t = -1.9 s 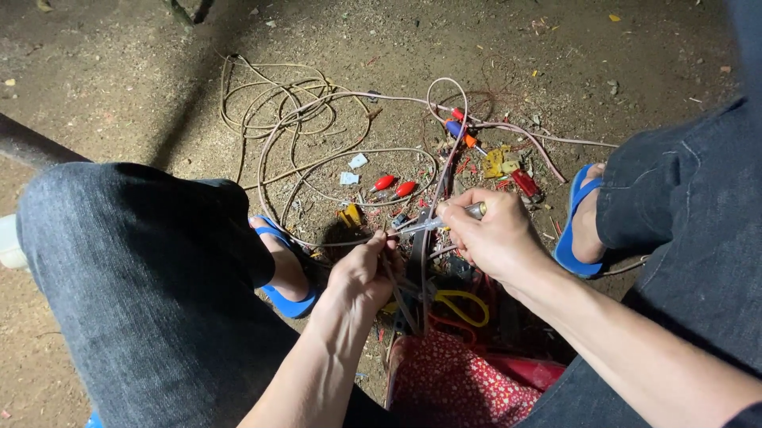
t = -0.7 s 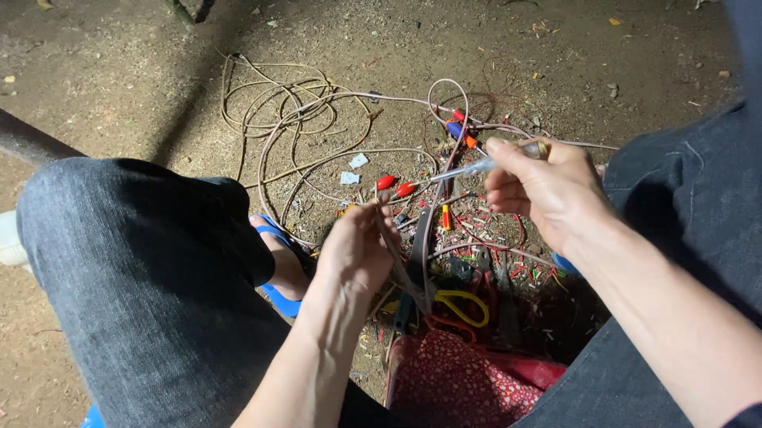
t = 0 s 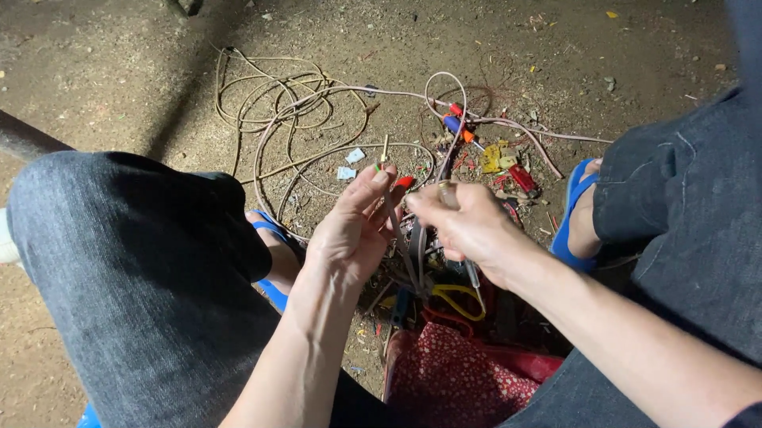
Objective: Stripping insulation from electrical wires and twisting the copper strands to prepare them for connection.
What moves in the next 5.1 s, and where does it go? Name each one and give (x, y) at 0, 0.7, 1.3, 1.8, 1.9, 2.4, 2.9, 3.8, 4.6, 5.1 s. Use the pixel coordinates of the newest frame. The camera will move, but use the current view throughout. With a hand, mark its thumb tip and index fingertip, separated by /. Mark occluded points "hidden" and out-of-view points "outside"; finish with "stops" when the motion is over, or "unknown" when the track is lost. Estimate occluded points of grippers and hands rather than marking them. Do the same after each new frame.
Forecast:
clear-handled tester screwdriver: (464, 250) (458, 257) (472, 244) (464, 257) (465, 257) (476, 191) (456, 343) (471, 316) (467, 246) (455, 248)
pale pink electrical cable: (400, 238) (411, 243) (430, 218) (425, 222) (416, 222) (417, 130) (388, 271) (401, 286) (412, 280) (411, 284)
left hand: (383, 173)/(378, 166) (385, 178)/(387, 174) (371, 165)/(403, 141) (386, 165)/(403, 152) (380, 158)/(394, 149) (333, 66)/(352, 55) (375, 198)/(384, 194) (370, 199)/(373, 203) (417, 199)/(421, 203) (423, 203)/(422, 206)
right hand: (417, 197)/(418, 207) (406, 223)/(410, 219) (427, 191)/(414, 213) (424, 197)/(418, 211) (417, 205)/(415, 226) (432, 154)/(429, 183) (406, 292)/(414, 324) (420, 310)/(419, 309) (422, 196)/(426, 199) (422, 196)/(433, 200)

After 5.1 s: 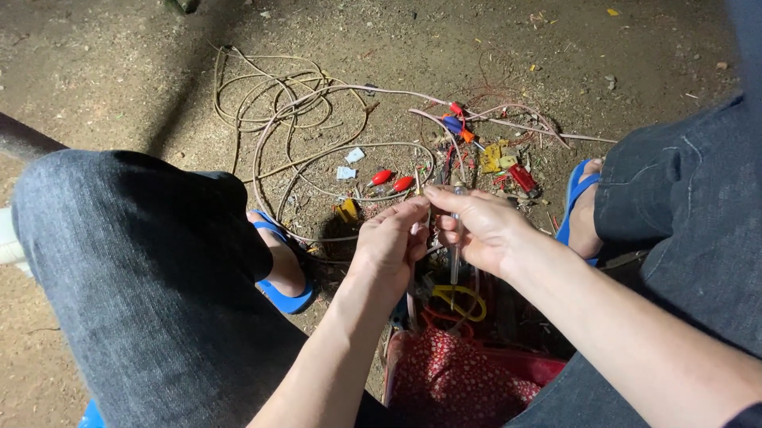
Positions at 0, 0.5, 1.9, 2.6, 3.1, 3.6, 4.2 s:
clear-handled tester screwdriver: (456, 244) (451, 246) (440, 277) (439, 281) (443, 286) (430, 286) (445, 291)
pale pink electrical cable: (412, 279) (410, 276) (413, 259) (427, 266) (428, 264) (415, 269) (420, 267)
left hand: (424, 199)/(423, 201) (418, 191)/(422, 201) (414, 192)/(411, 197) (419, 191)/(400, 188) (413, 196)/(406, 203) (400, 194)/(393, 197) (406, 200)/(400, 197)
right hand: (423, 191)/(434, 195) (425, 180)/(428, 192) (403, 227)/(411, 225) (433, 234)/(430, 237) (432, 244)/(431, 234) (417, 245)/(419, 229) (418, 221)/(423, 231)

